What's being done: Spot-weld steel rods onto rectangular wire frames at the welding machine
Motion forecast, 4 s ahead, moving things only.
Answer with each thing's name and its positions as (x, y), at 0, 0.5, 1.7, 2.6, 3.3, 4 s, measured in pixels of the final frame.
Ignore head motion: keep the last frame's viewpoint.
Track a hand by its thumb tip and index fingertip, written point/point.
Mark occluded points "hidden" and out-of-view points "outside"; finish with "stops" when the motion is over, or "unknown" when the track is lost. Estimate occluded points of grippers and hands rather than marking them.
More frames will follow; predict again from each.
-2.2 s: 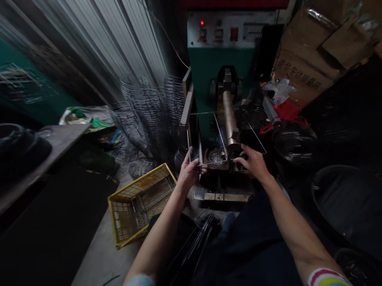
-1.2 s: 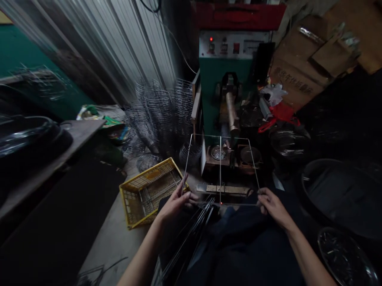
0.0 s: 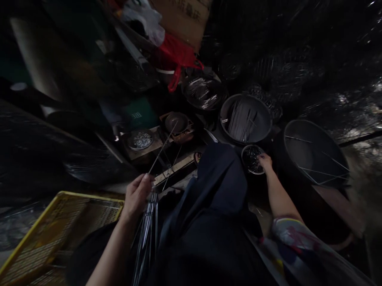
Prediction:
rectangular wire frame with crossbar: (164, 159) (152, 156) (119, 161) (111, 157) (107, 159) (110, 141)
short steel pin: hidden hidden (122, 160) (116, 152) (111, 149) (114, 138)
left hand: (149, 177)/(153, 181) (134, 184)/(141, 189) (108, 195)/(121, 199) (103, 192)/(116, 195) (100, 189)/(114, 192) (98, 175)/(113, 179)
right hand: (258, 157)/(257, 156) (257, 156)/(256, 156) (119, 159)/(131, 160) (113, 152)/(124, 153) (109, 150)/(122, 149) (112, 138)/(125, 141)

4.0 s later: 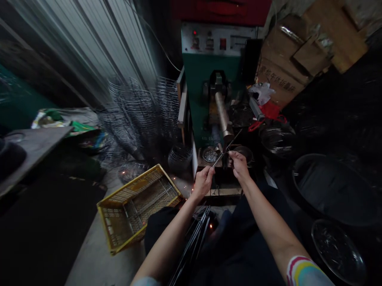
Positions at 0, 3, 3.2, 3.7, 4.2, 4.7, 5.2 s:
rectangular wire frame: hidden (191, 212) (190, 219) (215, 210) (241, 200) (267, 240) (242, 215)
straight steel rod: hidden hidden hidden hidden hidden (352, 207) (310, 202)
left hand: (213, 169)/(214, 176) (180, 215)/(177, 217) (184, 233)/(183, 230) (182, 207)/(176, 213) (225, 198)/(224, 198) (218, 264)/(214, 244) (206, 257)/(196, 234)
right hand: (229, 152)/(230, 156) (303, 194)/(310, 199) (303, 192)/(309, 197) (310, 192)/(310, 191) (323, 196)/(322, 193) (352, 221)/(359, 206) (317, 253)/(310, 225)

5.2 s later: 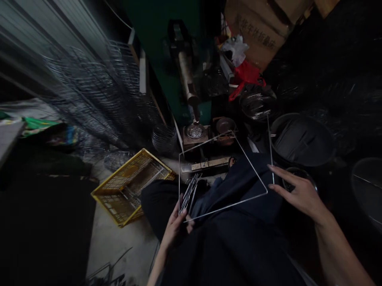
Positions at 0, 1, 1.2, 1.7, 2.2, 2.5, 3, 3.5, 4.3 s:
rectangular wire frame: (220, 173) (213, 166) (213, 164) (213, 164) (210, 164) (211, 163) (211, 162) stops
straight steel rod: (270, 149) (207, 168) (208, 164) (207, 165) (205, 163) (205, 162) (207, 161) stops
left hand: (188, 207)/(182, 195) (184, 202)/(175, 189) (182, 201)/(174, 190) (181, 202)/(173, 191) (181, 203)/(171, 190) (181, 201)/(172, 188) stops
right hand: (272, 185)/(269, 167) (219, 203)/(209, 185) (221, 201)/(212, 184) (220, 205)/(209, 187) (219, 205)/(208, 187) (220, 203)/(209, 185) (221, 201)/(210, 185) stops

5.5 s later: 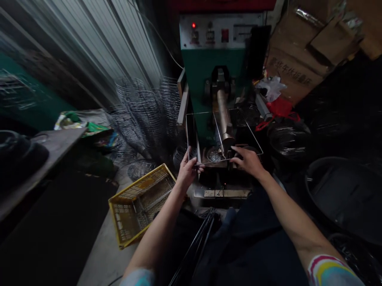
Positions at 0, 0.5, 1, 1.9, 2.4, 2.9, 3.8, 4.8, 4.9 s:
rectangular wire frame: (222, 137) (216, 138) (216, 136) (222, 175) (216, 171) (256, 192) (244, 186) (229, 183) (232, 177)
straight steel rod: (220, 136) (215, 138) (214, 134) (220, 173) (212, 175) hidden hidden hidden hidden
short steel pin: hidden hidden hidden hidden hidden hidden (361, 252) (239, 185) (238, 179)
left hand: (197, 158)/(190, 148) (193, 162)/(186, 152) (196, 160)/(188, 151) (192, 204)/(185, 187) unknown
right hand: (232, 159)/(231, 147) (230, 160)/(229, 148) (231, 156)/(231, 146) (262, 190)/(258, 192) (293, 212)/(283, 206) (347, 261)/(348, 260) (358, 245)/(354, 243) (240, 188)/(241, 193) (239, 183)/(239, 188)

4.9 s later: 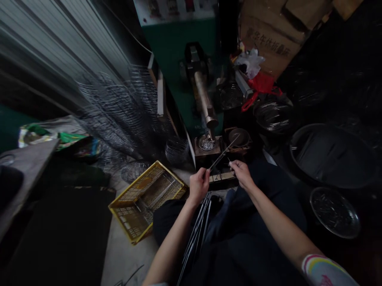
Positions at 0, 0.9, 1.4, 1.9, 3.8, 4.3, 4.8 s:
rectangular wire frame: (222, 159) (211, 152) (209, 152) (208, 149) (87, 208) hidden hidden
short steel pin: (229, 160) (213, 152) (213, 150) (212, 144) hidden hidden hidden
left hand: (209, 171)/(209, 178) (201, 172)/(204, 177) (201, 169)/(205, 174) (201, 165)/(205, 170) (85, 220)/(97, 216) (137, 228)/(141, 232) (181, 278)/(178, 281)
right hand: (230, 162)/(231, 167) (214, 151)/(216, 155) (214, 149)/(216, 153) (214, 145)/(217, 150) (224, 215)/(224, 214) (222, 213)/(222, 212) (246, 184)/(244, 180)

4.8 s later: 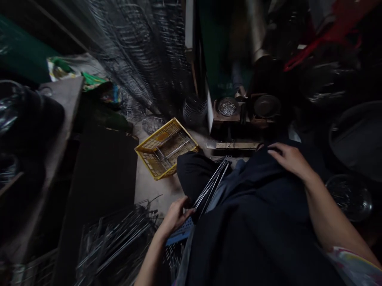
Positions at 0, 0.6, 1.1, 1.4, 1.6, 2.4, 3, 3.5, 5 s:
rectangular wire frame: (206, 193) (204, 176) (224, 149) (261, 132) (258, 117) (233, 162) (235, 158) (254, 155) (259, 150)
straight steel rod: hidden hidden hidden hidden hidden (363, 151) (266, 147) (240, 152) (257, 148)
left hand: (195, 208)/(193, 209) (195, 189)/(193, 190) (212, 142)/(213, 141) (234, 136)/(237, 134) (227, 141)/(223, 132) (204, 192)/(194, 176) (206, 185)/(195, 170) (216, 180)/(207, 166) (219, 183)/(206, 165)
right hand: (269, 153)/(267, 150) (357, 152)/(359, 153) unknown

